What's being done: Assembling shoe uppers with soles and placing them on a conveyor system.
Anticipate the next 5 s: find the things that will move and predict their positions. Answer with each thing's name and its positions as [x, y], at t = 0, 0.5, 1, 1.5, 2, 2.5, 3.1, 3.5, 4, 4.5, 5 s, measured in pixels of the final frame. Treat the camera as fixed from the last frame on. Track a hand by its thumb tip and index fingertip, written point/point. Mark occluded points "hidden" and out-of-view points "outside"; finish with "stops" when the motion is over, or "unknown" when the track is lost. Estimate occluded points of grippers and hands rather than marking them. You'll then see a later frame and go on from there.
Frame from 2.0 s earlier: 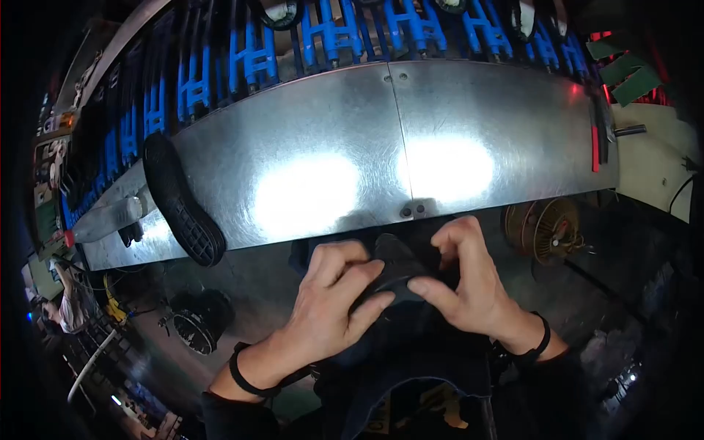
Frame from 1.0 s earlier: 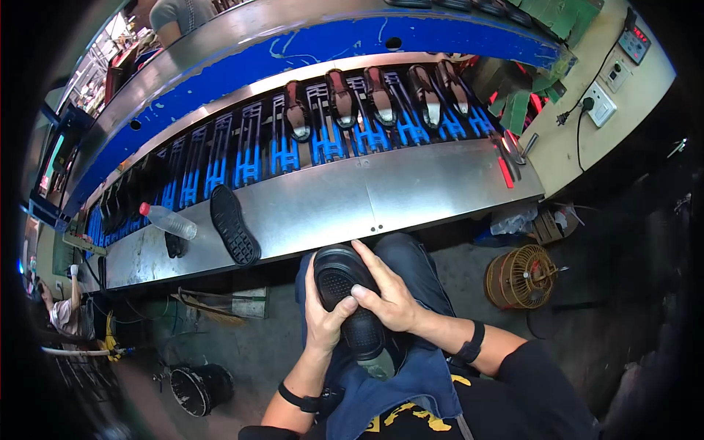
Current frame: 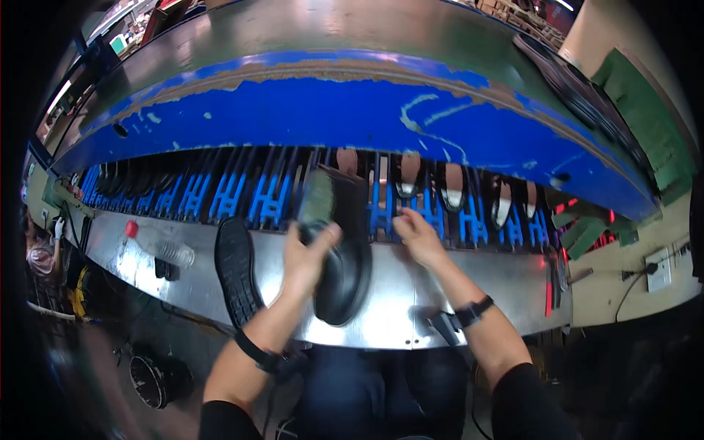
black shoe with sole on green last: [336, 247] [259, 186] hidden hidden hidden hidden hidden hidden hidden hidden hidden
black shoe upper on green last: [348, 165] [370, 201] [440, 303] [463, 338] outside outside outside outside outside outside outside
black rubber sole: [556, 77] [556, 77] [577, 75] [379, 411] [333, 393] outside outside outside outside stops
left hand: [336, 226]/[320, 221] [286, 220]/[277, 189] [559, 96]/[546, 68] outside [312, 338]/[296, 317] [275, 421]/[334, 393] outside outside outside outside outside
right hand: [393, 221]/[401, 210] [391, 211]/[381, 198] [428, 333]/[449, 309] [445, 330]/[468, 307] [443, 433]/[446, 410] [446, 421]/[413, 418] outside outside outside outside outside

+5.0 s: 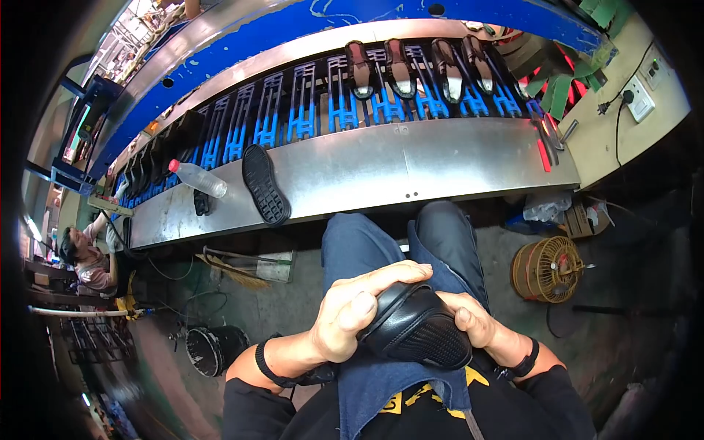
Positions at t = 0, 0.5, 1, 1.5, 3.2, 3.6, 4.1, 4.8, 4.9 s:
black shoe upper on green last: [420, 330] [445, 317] [483, 290] [481, 289] [414, 234] [369, 286] [383, 299] [382, 288] [385, 260]
black rubber sole: [385, 308] [414, 293] [458, 255] [460, 265] [417, 172] [388, 240] [362, 237] [394, 245] [409, 230]
left hand: [366, 295]/[417, 274] [422, 336]/[423, 269] [455, 314]/[451, 232] [443, 302]/[458, 240] [424, 249]/[401, 201] [337, 274]/[380, 238] [345, 231]/[325, 183] [336, 221]/[372, 215] [346, 209]/[381, 214]
right hand: [459, 315]/[418, 306] [479, 298]/[424, 297] [502, 258]/[457, 247] [503, 260]/[458, 252] [450, 269]/[435, 237] [401, 279]/[401, 228] [382, 250]/[373, 211] [422, 321]/[404, 293] [415, 315]/[393, 304]

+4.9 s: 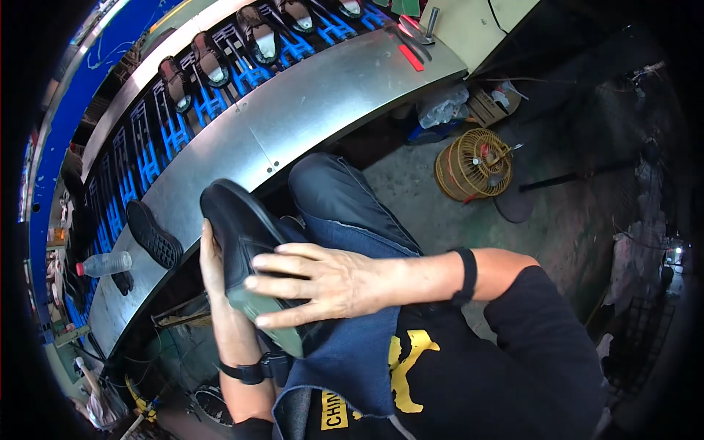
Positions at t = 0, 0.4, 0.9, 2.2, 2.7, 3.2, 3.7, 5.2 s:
black shoe upper on green last: [255, 264] [274, 233] [278, 226] [278, 193] [239, 287] [263, 260] [324, 203] [121, 170]
black rubber sole: [264, 220] [290, 248] [284, 272] [270, 195] [220, 291] [242, 222] [326, 182] hidden
black shoe upper on green last: [175, 84] [175, 84] [175, 84] [175, 84] [175, 84] [175, 84] [175, 84] [260, 134]
left hand: [204, 229]/[241, 212] [207, 222]/[232, 198] [288, 340]/[287, 329] [261, 211]/[258, 198] [172, 307]/[190, 223] [230, 261]/[237, 234] [301, 284]/[292, 257] [216, 31]/outside
right hand: [308, 307]/[267, 315] [257, 190]/[254, 180] [315, 310]/[316, 300] [275, 203]/[276, 166] [231, 253]/[190, 228] [250, 264]/[245, 198] [367, 176]/[352, 159] [306, 155]/[295, 124]

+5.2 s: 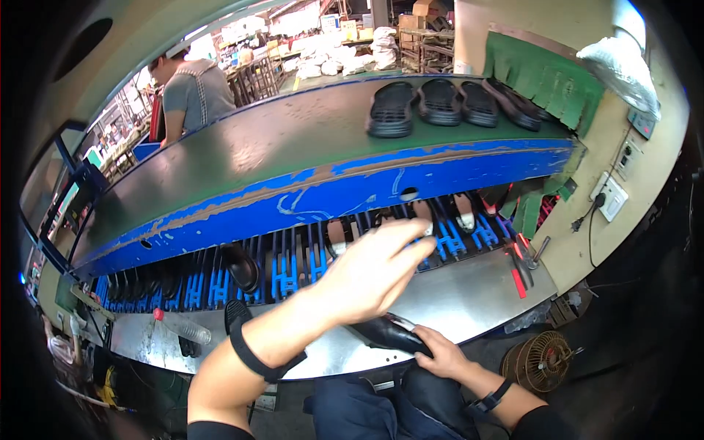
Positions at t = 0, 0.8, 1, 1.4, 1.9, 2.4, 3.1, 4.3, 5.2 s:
black shoe upper on green last: [391, 333] [393, 344] [394, 348] outside outside outside outside outside outside
black rubber sole: [392, 109] [443, 322] [343, 432] [323, 428] [309, 419] [311, 437] outside outside outside
left hand: [407, 265]/[429, 239] [444, 427]/[447, 417] outside [281, 387]/[278, 381] [267, 408]/[308, 387] [267, 431]/[326, 409] outside/[363, 437] outside outside/[368, 436]
right hand: [416, 356]/[415, 329] [408, 342]/[410, 317] [388, 346]/[401, 315] [385, 427]/[384, 394] outside/[394, 429] outside/[402, 436] outside outside outside/[404, 434]

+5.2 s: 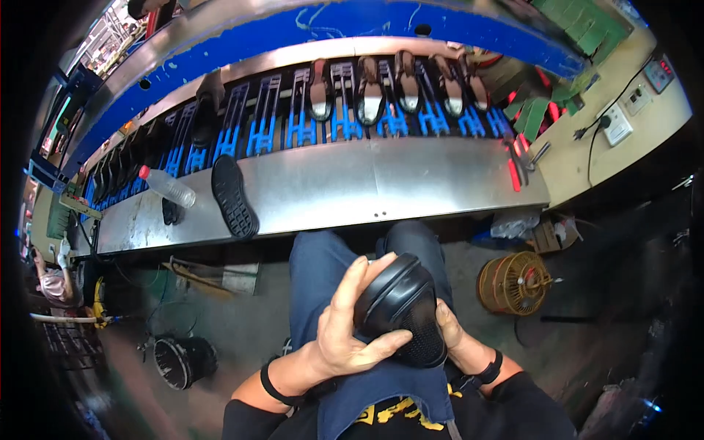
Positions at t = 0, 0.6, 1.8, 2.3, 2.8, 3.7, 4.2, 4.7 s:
black shoe upper on green last: [409, 319] [427, 306] [357, 291] [382, 270] [383, 253] [387, 224] [371, 235] [420, 282]
black rubber sole: [382, 288] [411, 272] [386, 260] [384, 277] [394, 294] [390, 246] [346, 160] [418, 261]
left hand: [405, 339]/[361, 258] [402, 313]/[396, 243] [336, 247]/[365, 245] [361, 214]/[377, 214] [394, 339]/[394, 334] [371, 258]/[373, 247] [340, 238]/[342, 213] [386, 317]/[384, 283]
right hand: [441, 303]/[392, 294] [448, 268]/[401, 266] [407, 331]/[387, 307] [392, 205]/[381, 217] [422, 336]/[423, 322] [395, 236]/[384, 224] [387, 211]/[393, 180] [467, 270]/[456, 246]

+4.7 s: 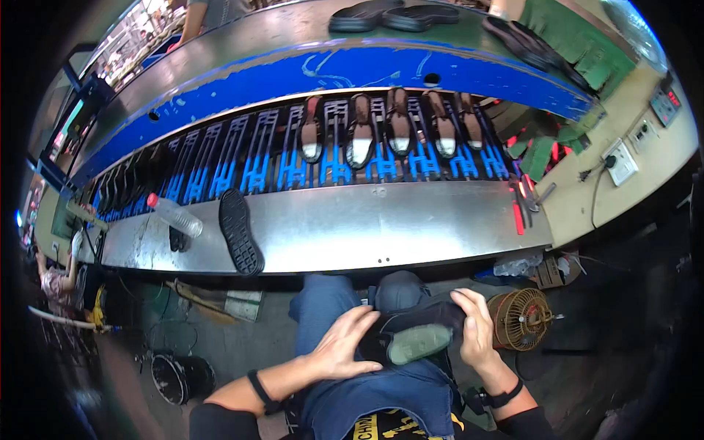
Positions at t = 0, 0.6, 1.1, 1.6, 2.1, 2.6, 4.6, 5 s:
black shoe upper on green last: [416, 333] [275, 163] [244, 152] stops
black shoe upper on green last: [311, 129] [311, 129] [374, 199] [390, 223] [430, 361] [425, 332] [407, 374] [421, 366]
black rubber sole: [363, 15] [363, 15] [363, 15] [361, 71] [337, 326] [310, 334] [381, 338] [402, 324]
left hand: [382, 361]/[382, 327] [274, 151]/[258, 149] [338, 153]/[345, 134] [370, 181]/[361, 163] [320, 299]/[298, 283] [253, 273]/[306, 271] [399, 387]/[368, 325] [389, 375]/[389, 312]
right hand: [463, 323]/[455, 298] [312, 158]/[325, 140] [406, 219]/[394, 200] [418, 252]/[424, 225] [459, 306]/[439, 295] [464, 310]/[427, 318] [439, 345]/[390, 342] [450, 324]/[402, 323]

